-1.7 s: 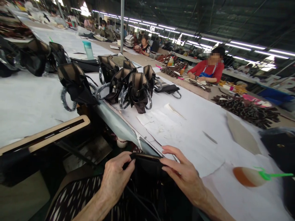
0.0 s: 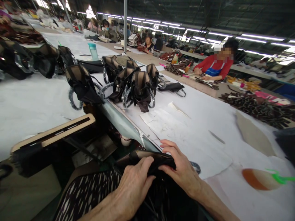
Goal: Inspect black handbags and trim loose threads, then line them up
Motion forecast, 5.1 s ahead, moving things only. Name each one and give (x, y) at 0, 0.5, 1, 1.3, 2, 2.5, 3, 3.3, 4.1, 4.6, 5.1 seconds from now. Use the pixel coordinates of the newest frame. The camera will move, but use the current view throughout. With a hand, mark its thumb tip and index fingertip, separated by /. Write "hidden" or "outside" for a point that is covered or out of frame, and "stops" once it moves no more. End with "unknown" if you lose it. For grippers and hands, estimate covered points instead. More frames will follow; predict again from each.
black handbag: (154, 189) (157, 190) (157, 190) (157, 190) (157, 184) (154, 178) (153, 175) (152, 174) (152, 170) (153, 177) (154, 178)
left hand: (150, 176)/(155, 161) (151, 175)/(161, 163) (151, 174)/(163, 164) (151, 173)/(162, 167) (150, 159)/(154, 166) (147, 150)/(148, 155) (145, 147)/(144, 152) (142, 146)/(141, 151) (145, 144)/(147, 145) (144, 148)/(143, 154) (144, 150)/(145, 156)
right hand: (164, 164)/(162, 153) (163, 168)/(162, 152) (162, 166)/(161, 152) (162, 167)/(161, 152) (166, 162)/(163, 162) (165, 155)/(164, 163) (165, 155)/(167, 165) (166, 154)/(168, 165) (167, 152)/(171, 163) (170, 153)/(165, 151) (163, 153)/(161, 156)

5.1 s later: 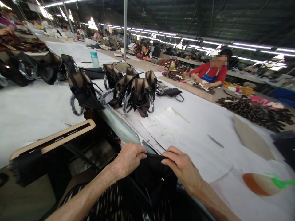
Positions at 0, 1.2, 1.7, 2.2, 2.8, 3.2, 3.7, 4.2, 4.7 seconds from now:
black handbag: (154, 184) (151, 185) (131, 182) (133, 205) (143, 195) (144, 191) stops
left hand: (145, 155)/(145, 162) (141, 156)/(140, 136) (115, 166)/(110, 140) (105, 178)/(119, 152) (122, 169)/(130, 160) (125, 165)/(135, 158) (133, 168)/(136, 163) (131, 159)/(132, 164) (132, 155)/(133, 160)
right hand: (163, 158)/(161, 161) (157, 159)/(160, 165) (144, 157)/(147, 161) (153, 176)/(155, 185) (159, 169)/(161, 175) (160, 164)/(162, 171) (159, 164)/(162, 171) (158, 165)/(162, 173) (159, 169)/(162, 177)

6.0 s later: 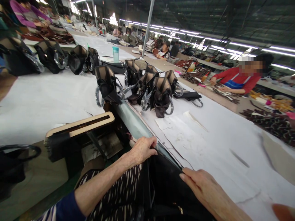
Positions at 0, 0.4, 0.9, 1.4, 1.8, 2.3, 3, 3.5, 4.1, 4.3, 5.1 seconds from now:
black handbag: (166, 192) (171, 196) (169, 198) (169, 198) (170, 200) (162, 187) (151, 190) (159, 199) (160, 198) (159, 196) (154, 198)
left hand: (157, 153)/(156, 149) (159, 153)/(162, 156) (158, 154)/(160, 158) (159, 155)/(163, 159) (161, 155)/(164, 160) (146, 184)/(136, 147) (136, 169)/(142, 162) (158, 169)/(164, 164) (162, 166)/(166, 164) (163, 165)/(165, 166) (161, 166)/(166, 170)
right hand: (182, 174)/(188, 188) (181, 175)/(182, 171) (171, 165)/(174, 169) (170, 164)/(171, 165) (162, 159)/(162, 164) (159, 148)/(161, 155) (171, 166)/(178, 176) (176, 173)/(179, 181) (173, 172)/(177, 180) (173, 169)/(176, 176) (169, 163)/(170, 172)

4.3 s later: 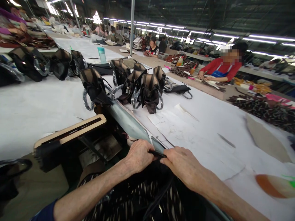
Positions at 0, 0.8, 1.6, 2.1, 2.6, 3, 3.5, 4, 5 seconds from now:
black handbag: (152, 185) (147, 188) (147, 195) (143, 188) (146, 188) (151, 198) (154, 196) (158, 195) (159, 200)
left hand: (155, 157)/(157, 158) (152, 158)/(157, 161) (151, 158)/(153, 166) (119, 175)/(125, 160) (124, 176)/(128, 168) (123, 174)/(121, 179) (129, 170)/(134, 157) (136, 164)/(140, 163) (136, 170)/(141, 175)
right hand: (163, 159)/(167, 164) (160, 154)/(162, 162) (156, 159)/(155, 159) (156, 154)/(159, 163) (158, 159)/(164, 167) (162, 172)/(165, 181) (161, 172)/(169, 182) (162, 171)/(170, 180) (163, 167)/(169, 174)

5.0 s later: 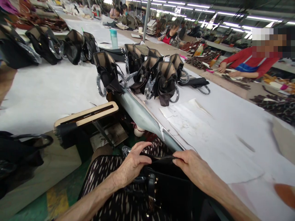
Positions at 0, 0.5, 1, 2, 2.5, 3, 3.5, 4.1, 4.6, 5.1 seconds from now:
black handbag: (171, 192) (173, 188) (172, 192) (173, 186) (169, 182) (170, 183) (171, 183) (174, 181) (183, 183) (178, 185)
left hand: (148, 160)/(152, 165) (157, 159)/(160, 158) (158, 166)/(163, 164) (144, 157)/(148, 147) (145, 149)/(149, 147) (147, 149)/(149, 149) (147, 147)/(149, 150) (157, 149)/(155, 157) (164, 153)/(159, 160) (160, 152)/(155, 159)
right hand: (176, 161)/(183, 169) (177, 160)/(184, 168) (174, 160)/(177, 169) (181, 164)/(187, 171) (179, 164)/(180, 172) (177, 163)/(180, 173) (179, 162)/(181, 171) (190, 155)/(191, 161) (196, 156)/(190, 158) (191, 160)/(188, 164)

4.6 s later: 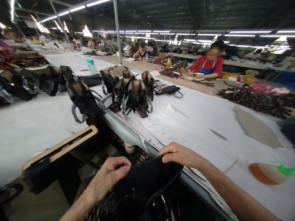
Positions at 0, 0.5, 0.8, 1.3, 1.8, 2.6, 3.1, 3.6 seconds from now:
black handbag: (152, 192) (151, 195) (152, 198) (152, 200) (153, 204) (147, 213) (142, 211) (141, 213)
left hand: (133, 166)/(131, 175) (133, 166)/(131, 175) (133, 171)/(131, 178) (134, 173)/(133, 182) (135, 173)/(134, 181) (135, 177)/(136, 185) (119, 169)/(126, 178) (129, 186)/(131, 186)
right hand: (163, 161)/(160, 164) (162, 166)/(162, 170) (161, 165)/(162, 170) (158, 170)/(166, 175) (155, 169)/(166, 175) (139, 182)/(152, 181) (135, 179)/(148, 176) (133, 185)/(146, 187)

